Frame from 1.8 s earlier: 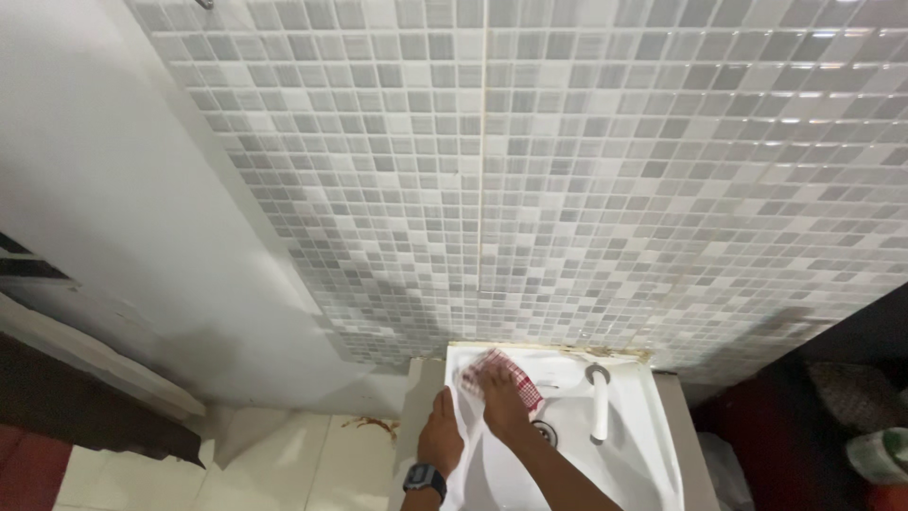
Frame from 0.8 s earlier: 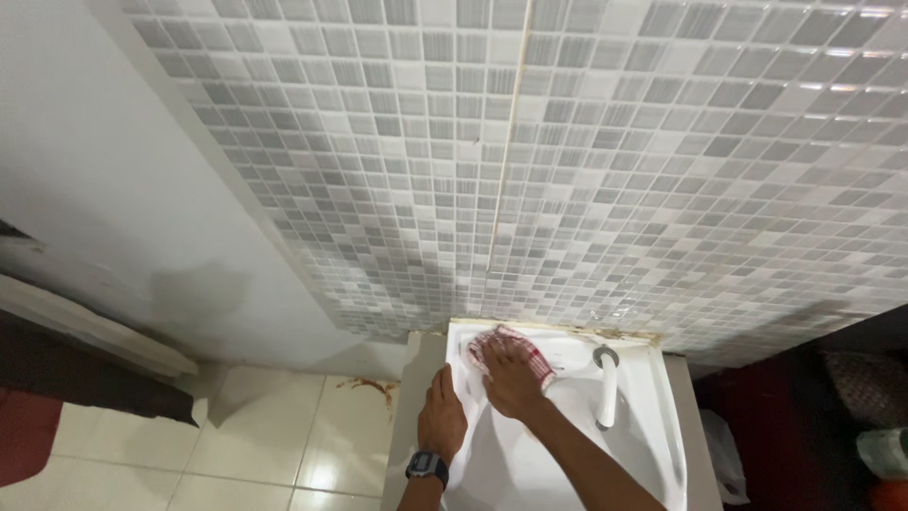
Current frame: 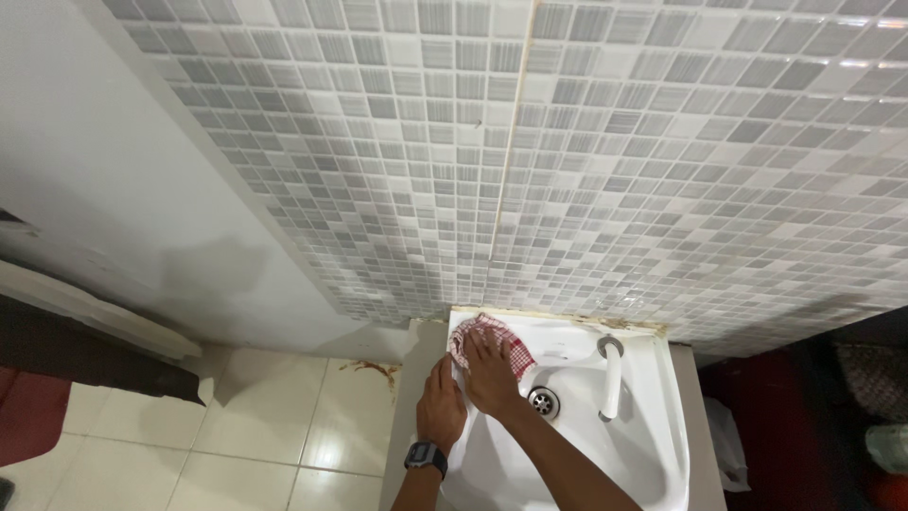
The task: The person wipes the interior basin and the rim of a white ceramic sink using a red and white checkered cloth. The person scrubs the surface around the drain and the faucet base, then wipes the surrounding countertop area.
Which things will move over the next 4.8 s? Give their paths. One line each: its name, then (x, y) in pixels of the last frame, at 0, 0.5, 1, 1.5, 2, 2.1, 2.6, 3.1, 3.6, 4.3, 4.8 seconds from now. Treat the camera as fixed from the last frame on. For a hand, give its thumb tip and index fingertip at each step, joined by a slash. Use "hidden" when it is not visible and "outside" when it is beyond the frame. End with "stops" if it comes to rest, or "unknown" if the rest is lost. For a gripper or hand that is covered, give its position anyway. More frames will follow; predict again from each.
red and white checkered cloth: (490, 345) (493, 345) (507, 348) (510, 345) (495, 343) (495, 341) (460, 323) (459, 323) (463, 326) (527, 345) (504, 344)
right hand: (466, 369)/(467, 336) (465, 382)/(471, 333) (493, 375)/(487, 337) (493, 369)/(500, 332) (484, 372)/(484, 335) (486, 368)/(485, 334) (454, 348)/(454, 314) (452, 350)/(450, 315) (454, 354)/(456, 317) (507, 368)/(508, 332) (486, 367)/(483, 334)

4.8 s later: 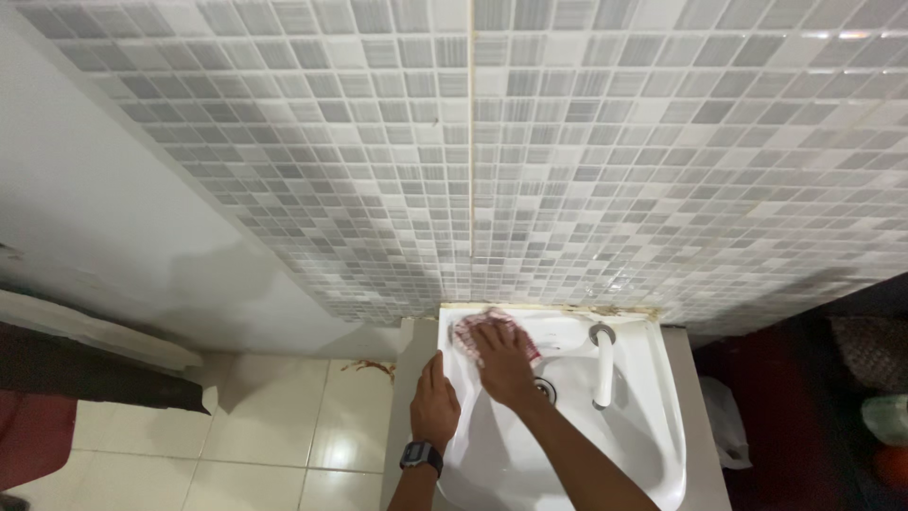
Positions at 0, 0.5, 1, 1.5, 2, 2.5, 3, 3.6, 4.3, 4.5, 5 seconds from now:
red and white checkered cloth: (495, 338) (510, 341) (532, 339) (494, 337) (523, 338) (512, 338) (462, 339) (456, 333) (453, 331) (455, 336) (457, 344)
left hand: (446, 380)/(438, 353) (444, 380)/(437, 354) (445, 382)/(437, 355) (443, 381)/(435, 354) (442, 381)/(433, 354) (445, 380)/(436, 353) (446, 383)/(437, 359) (446, 381)/(436, 358) (442, 381)/(436, 361) (442, 382)/(437, 366) (441, 396)/(438, 381)
right hand: (479, 362)/(473, 329) (488, 356)/(489, 324) (515, 362)/(514, 326) (480, 363)/(476, 327) (504, 360)/(507, 323) (494, 363)/(493, 325) (449, 366)/(442, 333) (436, 360)/(432, 325) (436, 357)/(430, 326) (439, 363)/(432, 332) (442, 373)/(433, 338)

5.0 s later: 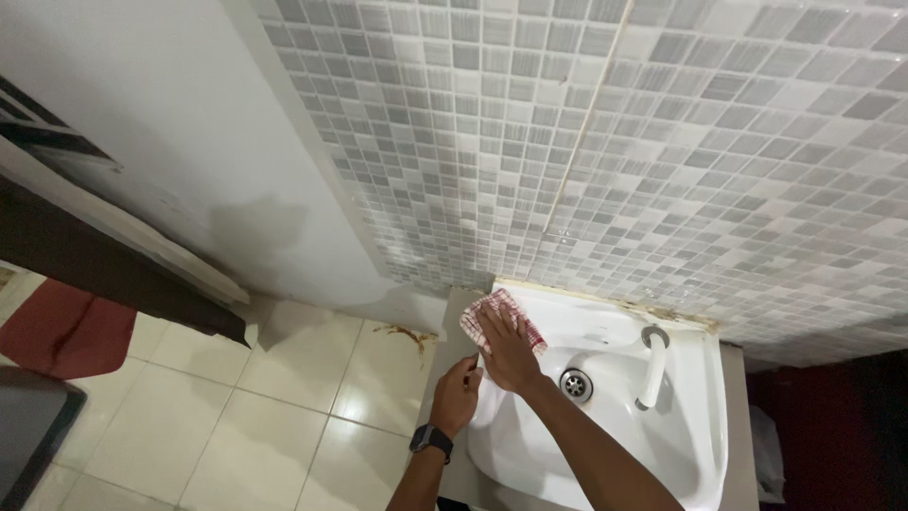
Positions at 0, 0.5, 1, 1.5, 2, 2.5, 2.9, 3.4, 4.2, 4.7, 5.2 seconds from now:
left hand: (478, 369)/(477, 355) (474, 378)/(476, 362) (472, 379)/(474, 364) (474, 384)/(477, 363) (474, 387)/(475, 366) (474, 392)/(474, 373) stops
right hand: (481, 348)/(479, 313) (480, 360)/(476, 323) (475, 366)/(475, 328) (479, 335)/(481, 302) (480, 347)/(479, 311) (481, 356)/(478, 320) (479, 353)/(476, 318) (480, 340)/(478, 306) (480, 365)/(475, 327) (475, 349)/(473, 314) (482, 352)/(477, 318)

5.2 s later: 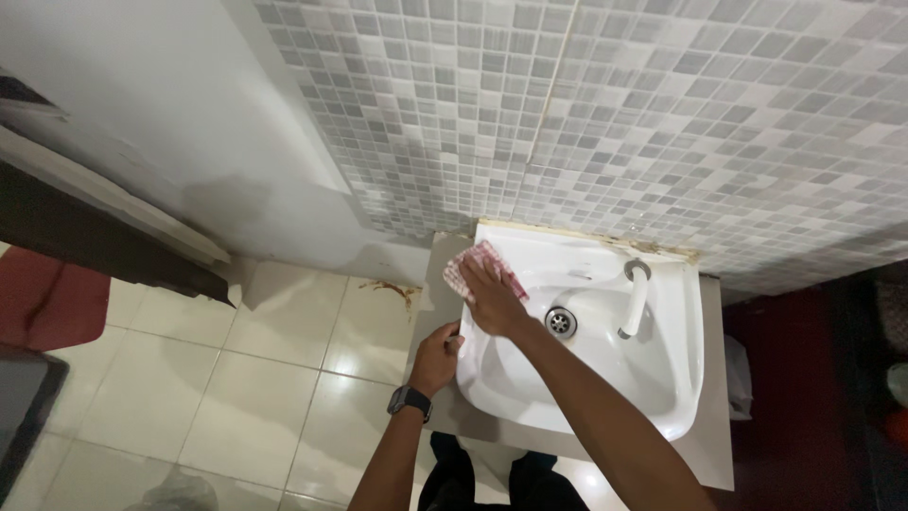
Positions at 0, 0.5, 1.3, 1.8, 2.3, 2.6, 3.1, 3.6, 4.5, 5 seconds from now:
red and white checkered cloth: (484, 274) (479, 293) (477, 292) (469, 330) (467, 321) (465, 322) (470, 320) (477, 287) (501, 274) (527, 264)
left hand: (461, 338)/(460, 323) (459, 339)/(458, 325) (453, 341)/(459, 328) (434, 327)/(454, 327) (436, 329)/(455, 331) (436, 334)/(453, 333) (446, 337)/(453, 339) (457, 316)/(462, 307) stops
right hand: (469, 297)/(463, 265) (465, 322)/(459, 285) (465, 324)/(457, 286) (461, 369)/(450, 324) (464, 356)/(449, 311) (460, 360)/(449, 315) (463, 359)/(452, 312) (465, 317)/(462, 277) (485, 303)/(484, 270) (508, 289)/(510, 253)

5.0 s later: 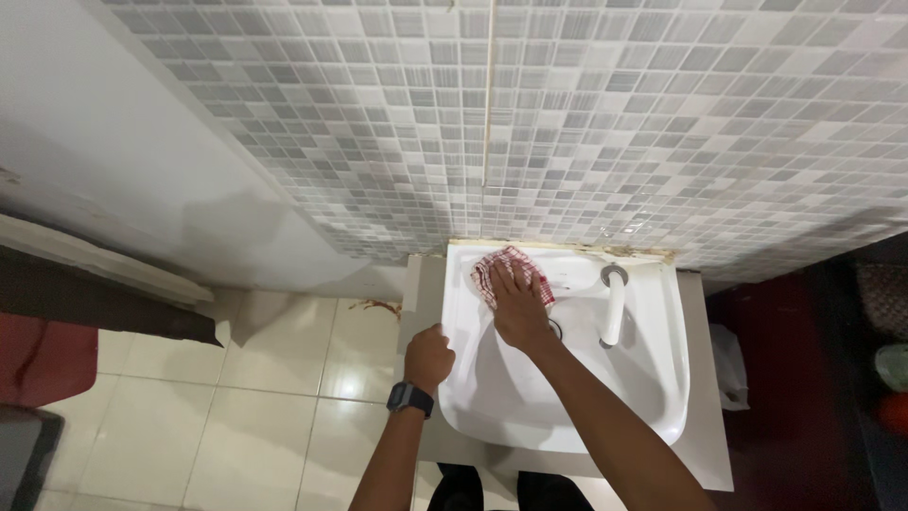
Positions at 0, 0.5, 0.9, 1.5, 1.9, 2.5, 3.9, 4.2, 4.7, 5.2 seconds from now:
red and white checkered cloth: (511, 278) (488, 286) (484, 298) (479, 335) (476, 367) (472, 395) (477, 395) (477, 381) (477, 375) (474, 390)
left hand: (445, 344)/(442, 341) (446, 338)/(444, 340) (448, 335)/(448, 330) (447, 336)/(449, 336) (448, 335)/(453, 329) stops
right hand: (494, 305)/(492, 269) (473, 315)/(469, 280) (470, 329)/(466, 296) (468, 368)/(464, 332) (459, 399)/(456, 354) (447, 398)/(449, 381) (444, 406)/(455, 370) (445, 386)/(461, 352) (447, 379)/(460, 345) (446, 402)/(454, 364)

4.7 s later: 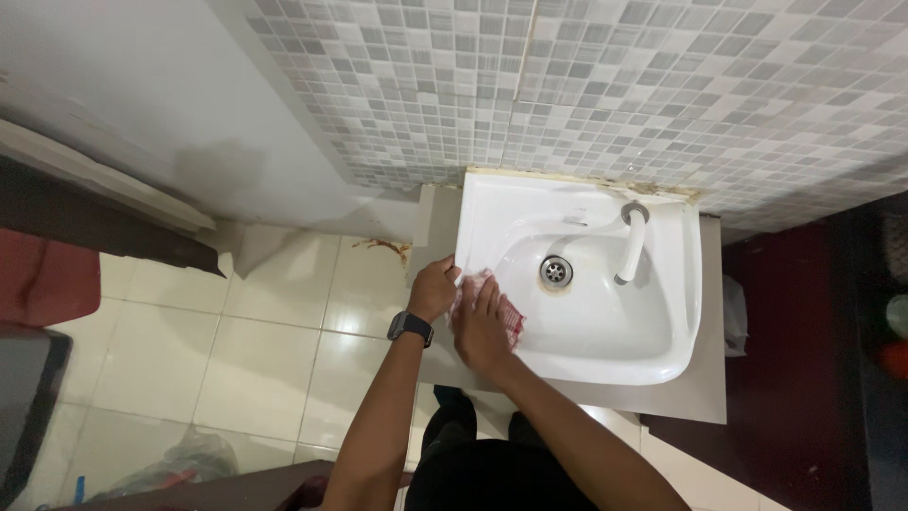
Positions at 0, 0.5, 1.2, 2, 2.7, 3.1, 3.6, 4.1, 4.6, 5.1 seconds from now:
red and white checkered cloth: (487, 309) (483, 324) (483, 323) (488, 333) (489, 340) (495, 346) (501, 347) (508, 351) (510, 347) (528, 352)
left hand: (456, 269)/(461, 257) (457, 269)/(460, 258) (456, 269)/(458, 257) (456, 270)/(455, 259) (456, 271)/(455, 261) (454, 271)/(454, 265) (455, 269)/(453, 258) (454, 269)/(451, 262) (451, 279)/(451, 250) (457, 298)/(454, 262)
right hand: (456, 313)/(471, 280) (455, 334)/(464, 298) (452, 332)/(464, 296) (456, 333)/(476, 300) (456, 356)/(459, 319) (460, 361)/(463, 321) (469, 361)/(472, 322) (473, 361)/(480, 324) (476, 355)/(484, 322) (494, 361)/(500, 332)

